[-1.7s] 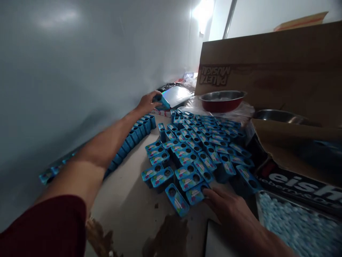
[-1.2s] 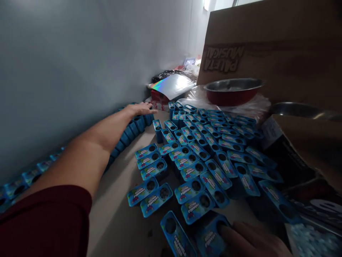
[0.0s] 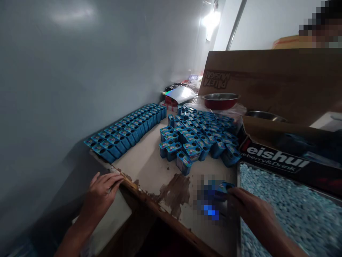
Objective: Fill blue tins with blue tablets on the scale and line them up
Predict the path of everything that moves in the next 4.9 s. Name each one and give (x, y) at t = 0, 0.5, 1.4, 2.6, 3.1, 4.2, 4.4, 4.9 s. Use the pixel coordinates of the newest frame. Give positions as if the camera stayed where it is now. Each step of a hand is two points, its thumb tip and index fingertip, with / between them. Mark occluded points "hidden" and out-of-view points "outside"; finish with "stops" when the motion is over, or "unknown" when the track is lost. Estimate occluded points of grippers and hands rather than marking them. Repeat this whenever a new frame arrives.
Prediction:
left hand: (120, 181)/(123, 179) (142, 192)/(145, 190) (191, 195)/(192, 194) (177, 184)/(179, 177) (184, 189)/(186, 183) (183, 190)/(187, 187) (190, 193)/(192, 189) (218, 194)/(219, 175)
right hand: (231, 196)/(227, 199) (267, 214)/(264, 206) (290, 223)/(284, 219) (238, 190)/(236, 186) (268, 212)/(265, 208) (242, 184)/(237, 184) (236, 185)/(232, 184) (248, 173)/(246, 179)

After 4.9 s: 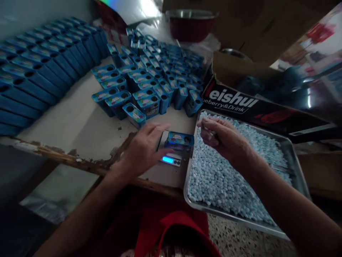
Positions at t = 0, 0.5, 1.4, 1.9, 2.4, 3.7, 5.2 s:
blue tin: (179, 141) (127, 147) (37, 129) (28, 131) (14, 134) stops
blue tin: (192, 104) (190, 105) (177, 142) (177, 142) (177, 142) (177, 142) (183, 142)
left hand: (171, 146)/(172, 127) (129, 148)/(130, 135) outside/(19, 121) unknown
right hand: (201, 120)/(199, 127) (193, 106)/(197, 107) unknown

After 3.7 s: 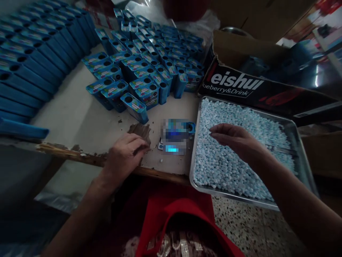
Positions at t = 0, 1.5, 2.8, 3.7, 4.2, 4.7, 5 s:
blue tin: (181, 129) (184, 128) (7, 110) (22, 125) (24, 124) stops
blue tin: (134, 108) (134, 108) (134, 108) (137, 110) (171, 129) (175, 129) (175, 129)
left hand: (147, 145)/(146, 147) (181, 132)/(177, 122) outside/(12, 95) (28, 117)/(25, 102) unknown
right hand: (211, 135)/(210, 131) (221, 128)/(208, 132) (192, 136)/(188, 130) (141, 96)/(131, 104) (174, 129)/(181, 132) (208, 150)/(204, 136) (216, 154)/(211, 154)

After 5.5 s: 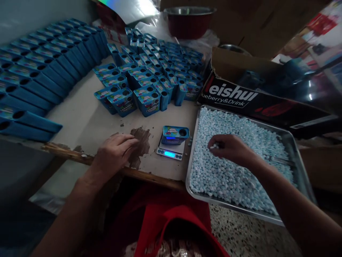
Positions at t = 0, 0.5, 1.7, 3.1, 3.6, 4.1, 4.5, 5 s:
blue tin: (175, 135) (175, 135) (175, 135) (36, 104) (42, 107) (47, 110) stops
blue tin: (147, 101) (147, 101) (147, 101) (165, 123) (175, 132) stops
left hand: (134, 145)/(138, 142) (126, 144)/(130, 140) (136, 143)/(138, 137) (36, 107)/(41, 93) unknown
right hand: (212, 150)/(210, 149) (189, 131)/(181, 132) (196, 127)/(192, 124) (169, 121)/(172, 124) (188, 134)/(192, 131) (212, 160)/(207, 155) (213, 150)/(214, 149) (191, 129)/(190, 129)

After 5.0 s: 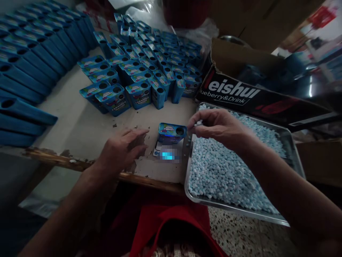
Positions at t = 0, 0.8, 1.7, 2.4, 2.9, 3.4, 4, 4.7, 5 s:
blue tin: (172, 133) (172, 133) (178, 134) (7, 56) (43, 106) stops
blue tin: (158, 94) (158, 94) (158, 94) (160, 96) (176, 132) stops
left hand: (145, 144)/(149, 131) (139, 142)/(140, 134) (172, 138)/(181, 126) (1, 44)/(11, 36) (49, 102)/(44, 96) (70, 108)/(60, 87) (139, 135)/(143, 127) (147, 137)/(151, 126) (144, 135)/(148, 123)
right hand: (191, 131)/(189, 130) (193, 122)/(188, 114) (184, 98)/(186, 102) (165, 97)/(166, 99) (189, 138)/(184, 138) (227, 129)/(228, 131) (193, 131)/(195, 131) (191, 127)/(184, 131) (190, 128)/(182, 133)

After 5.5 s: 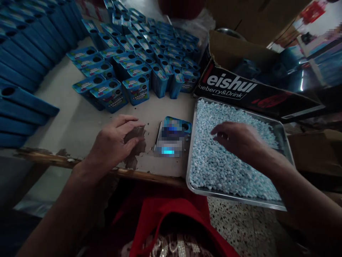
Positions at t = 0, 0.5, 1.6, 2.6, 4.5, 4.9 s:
blue tin: (177, 128) (177, 128) (195, 128) (71, 60) (31, 89) (31, 89)
left hand: (141, 135)/(144, 124) (147, 146)/(151, 135) (189, 129)/(194, 121) (88, 79)/(69, 39) (104, 127)/(106, 118) (117, 136)/(117, 132)
right hand: (215, 138)/(210, 137) (211, 153)/(206, 152) (206, 136)/(205, 133) (209, 126)/(205, 123) (210, 153)/(213, 142) (212, 155)/(206, 151)

